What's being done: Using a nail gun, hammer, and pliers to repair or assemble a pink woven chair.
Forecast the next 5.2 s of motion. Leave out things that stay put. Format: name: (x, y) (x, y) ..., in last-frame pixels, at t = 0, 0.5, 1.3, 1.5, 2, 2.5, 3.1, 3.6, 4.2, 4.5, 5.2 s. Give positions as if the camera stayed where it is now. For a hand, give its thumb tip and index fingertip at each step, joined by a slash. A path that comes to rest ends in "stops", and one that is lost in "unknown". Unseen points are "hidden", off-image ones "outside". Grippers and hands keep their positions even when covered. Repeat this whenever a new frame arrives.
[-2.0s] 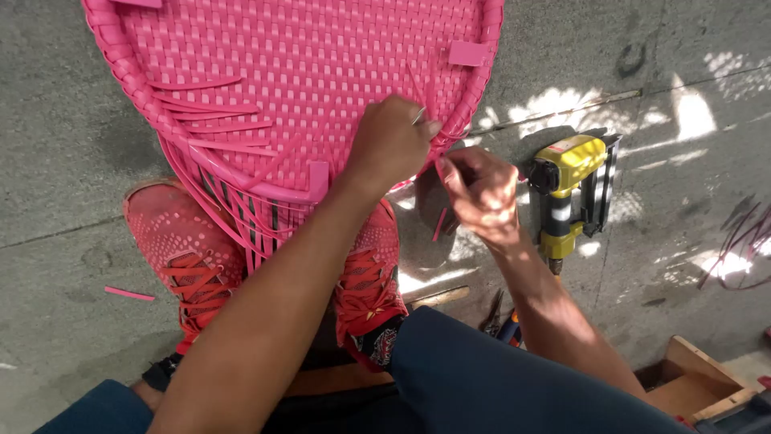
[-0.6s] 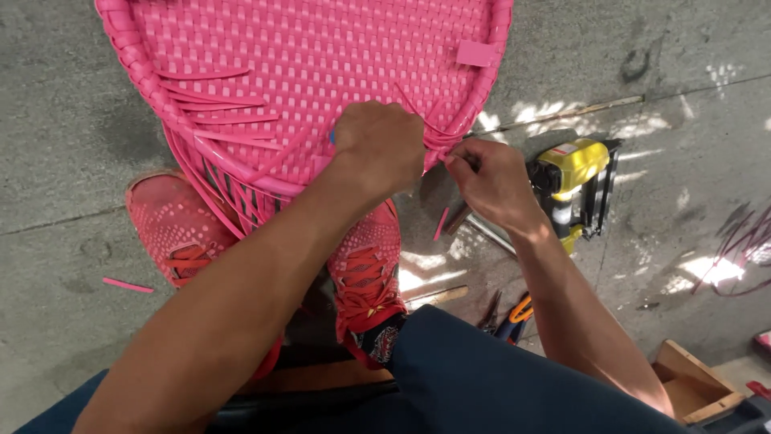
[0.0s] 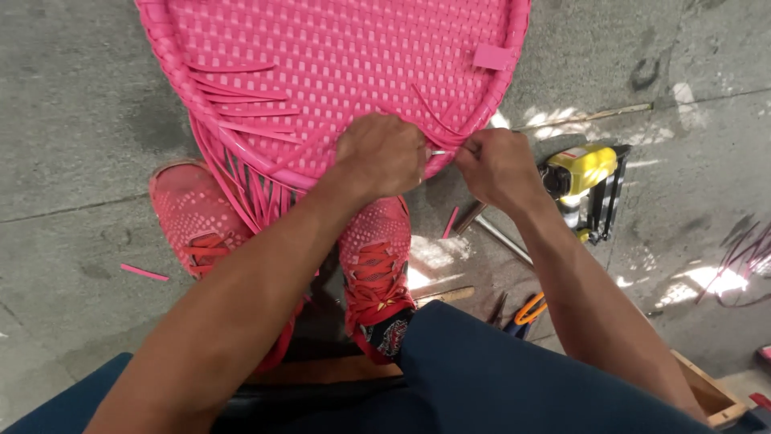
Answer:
round pink woven chair seat: (331, 51) (338, 53) (338, 50) (333, 50) (337, 48) (329, 48) (326, 47) (330, 46) (360, 31) (365, 25) (354, 40)
blue-handled metal awl: (416, 152) (419, 152) (417, 149) (386, 151) (409, 142) (433, 125) (422, 130) (430, 132) (427, 147) (427, 149) (420, 148)
left hand: (419, 152)/(403, 160) (421, 154)/(406, 164) (417, 159)/(405, 163) (415, 157)/(406, 152) (417, 146)/(400, 144) (439, 143)/(427, 132) (412, 143)/(399, 141) (431, 142)/(440, 134) (418, 161)/(433, 150) (429, 157)/(433, 153) (415, 157)/(414, 152)
right hand: (457, 150)/(468, 158) (452, 149)/(461, 159) (454, 149)/(466, 158) (457, 148)/(470, 150) (464, 149)/(475, 146) (452, 145)/(460, 154) (489, 159)/(489, 141) (484, 169)/(474, 127) (497, 172)/(475, 130) (467, 171)/(474, 146) (588, 174)/(604, 162)

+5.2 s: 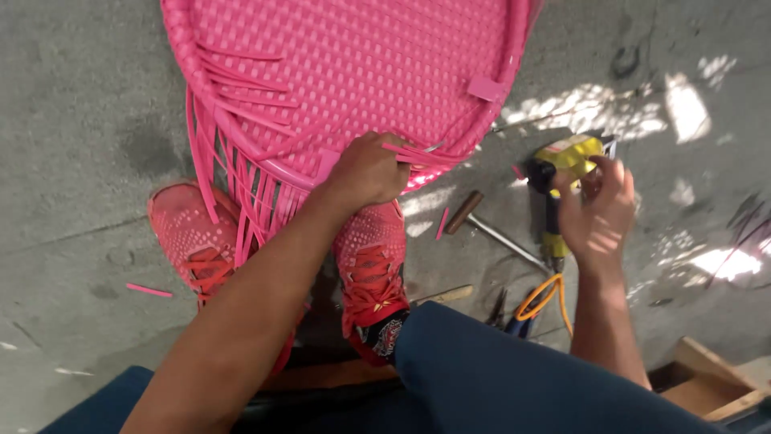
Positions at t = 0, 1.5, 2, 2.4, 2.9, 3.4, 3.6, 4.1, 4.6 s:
round pink woven chair seat: (343, 58) (365, 70) (368, 69) (367, 55) (363, 39) (391, 31) (400, 34) (407, 22) (407, 17)
yellow pneumatic nail gun: (569, 178) (491, 123) (491, 122) (489, 123) (592, 188) (578, 199) stops
blue-handled metal awl: (410, 154) hidden hidden hidden hidden (411, 136) (410, 133) stops
wooden-handled knife: (443, 297) (443, 297) (443, 297) (443, 297) (443, 297) (443, 297) (443, 297) (443, 297) (442, 259)
left hand: (405, 163)/(405, 158) (403, 157)/(402, 132) (400, 156)/(399, 143) (402, 156)/(396, 143) (409, 158)/(418, 146) (408, 148)/(394, 133) (412, 148)/(393, 136) (414, 143)/(393, 141) (418, 153)/(406, 150)
right hand: (568, 171)/(583, 160) (412, 99)/(429, 109) (415, 100)/(434, 109) (427, 103)/(430, 88) (581, 206)/(642, 164) (488, 230)/(503, 214) (486, 230)/(496, 213) (551, 306)/(551, 301) (448, 294)/(452, 285)

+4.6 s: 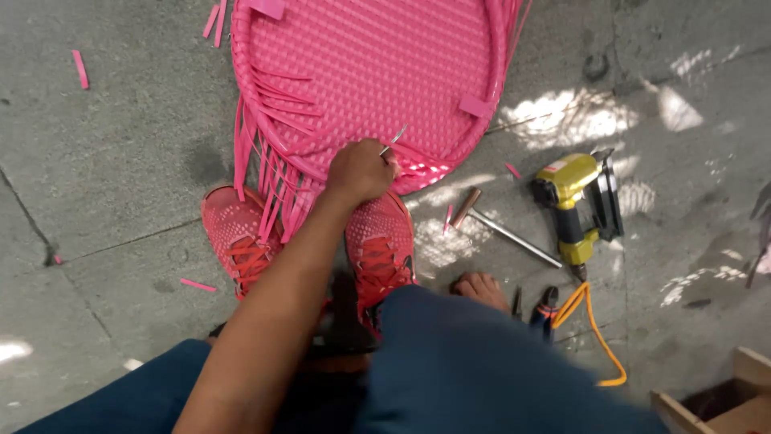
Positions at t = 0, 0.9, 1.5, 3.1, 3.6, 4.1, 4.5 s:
round pink woven chair seat: (367, 70) (326, 72) (333, 65) (298, 44) (271, 10) outside (287, 49)
blue-handled metal awl: (384, 149) (370, 160) (373, 168) outside outside (389, 138) (329, 174)
wooden-handled knife: (453, 263) (427, 184) (414, 176) hidden hidden hidden hidden
left hand: (395, 167)/(387, 167) (374, 180)/(373, 177) (379, 188)/(376, 181) (165, 138)/outside (91, 23)/outside (381, 135)/(380, 111) (358, 181)/(370, 162)
right hand: (453, 298)/(456, 288) (420, 181)/(422, 170) (424, 176)/(430, 174) unknown

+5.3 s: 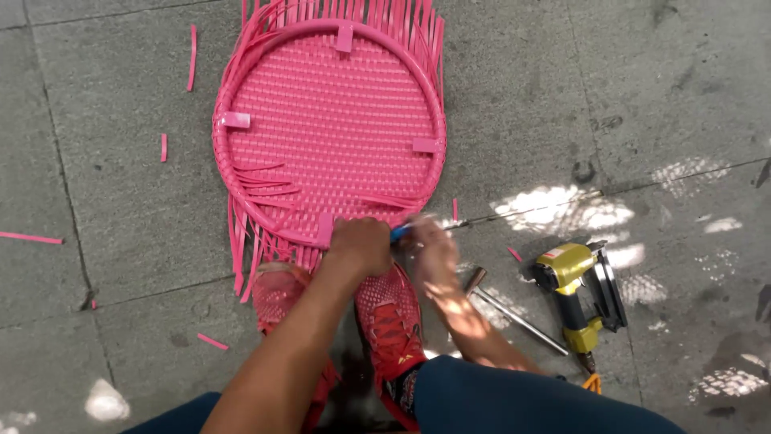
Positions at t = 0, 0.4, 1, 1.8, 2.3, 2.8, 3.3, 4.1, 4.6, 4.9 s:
round pink woven chair seat: (329, 133) (329, 133) (329, 133) (329, 133) (334, 145) (326, 151) (330, 156) stops
yellow pneumatic nail gun: (578, 292) (578, 292) (578, 292) (578, 292) (578, 292) (578, 292) (578, 292) (578, 292) (577, 261) (575, 261)
blue-handled metal awl: (407, 230) (432, 225) (412, 236) (418, 231) (426, 225) (417, 222) (415, 231) (425, 250) (450, 298) (450, 298)
left hand: (384, 254)/(381, 242) (367, 229)/(365, 227) (304, 278)/(350, 255) (357, 259)/(356, 259) (394, 238)/(398, 221) (391, 227)/(399, 220) (385, 240)/(397, 229) (382, 244)/(390, 240) (381, 238)/(396, 228) (381, 240)/(396, 233)
right hand: (418, 221)/(403, 217) (429, 231)/(423, 217) (409, 246)/(407, 226) (439, 240)/(429, 229) (434, 235)/(425, 221) (432, 231)/(427, 220) (433, 244)/(420, 223) (422, 258)/(421, 250) (555, 271)/(592, 246) (552, 279)/(587, 238)

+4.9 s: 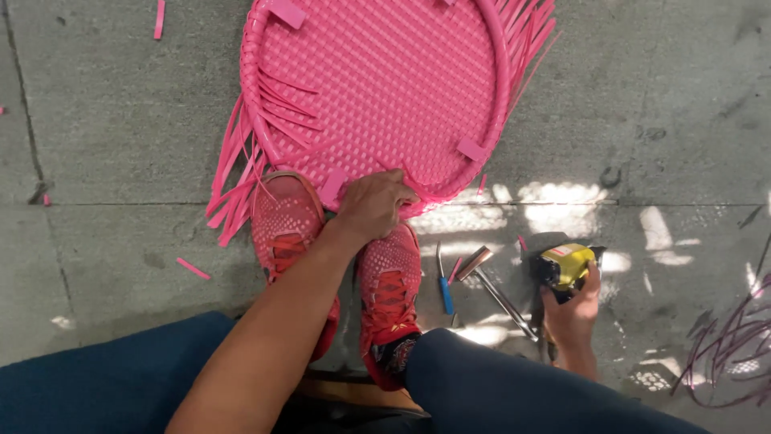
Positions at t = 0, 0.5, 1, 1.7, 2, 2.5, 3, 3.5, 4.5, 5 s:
round pink woven chair seat: (375, 87) (368, 97) (371, 93) (369, 98) (373, 95) (367, 93) (378, 95) (372, 98) (376, 99) (366, 111)
yellow pneumatic nail gun: (569, 277) (507, 220) (477, 182) (461, 174) (465, 171) (569, 233) (562, 253) stops
blue-handled metal awl: (445, 286) (445, 286) (445, 286) (445, 286) (445, 286) (445, 286) (451, 282) (449, 210) (441, 232) hidden
right hand: (542, 287)/(592, 262) (476, 193)/(495, 145) (438, 169)/(436, 160) (429, 165)/(432, 160) (436, 162)/(436, 162) (554, 239)/(593, 189) (440, 300)/(456, 283) (466, 235)/(451, 209) (442, 243)/(443, 234) (534, 262)/(577, 233)

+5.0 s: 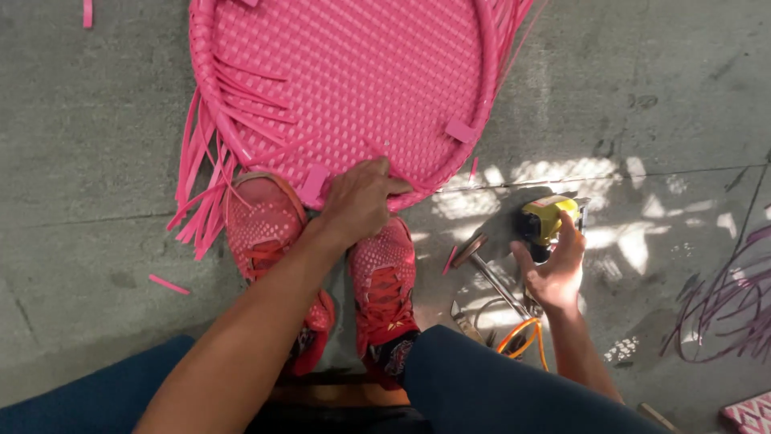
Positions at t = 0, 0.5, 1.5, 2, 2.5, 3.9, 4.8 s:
round pink woven chair seat: (343, 80) (345, 76) (347, 78) (341, 80) (341, 59) (336, 60) (337, 73)
yellow pneumatic nail gun: (551, 231) (560, 222) (447, 169) (445, 159) (487, 189) (550, 233) (550, 233)
wooden-handled knife: (465, 323) (465, 323) (465, 323) (465, 323) (465, 323) (419, 190) (383, 180)
left hand: (383, 200)/(408, 184) (383, 200)/(402, 184) (389, 188)/(393, 183) (380, 195)/(394, 187) (377, 194)/(396, 183) (371, 182)/(378, 175) (373, 184)/(374, 183)
right hand: (522, 242)/(567, 213) (537, 212)/(579, 156) (409, 160)/(415, 143) (410, 151)/(421, 137) (463, 178)/(478, 114) (421, 193)/(412, 163) (405, 184)/(413, 188)

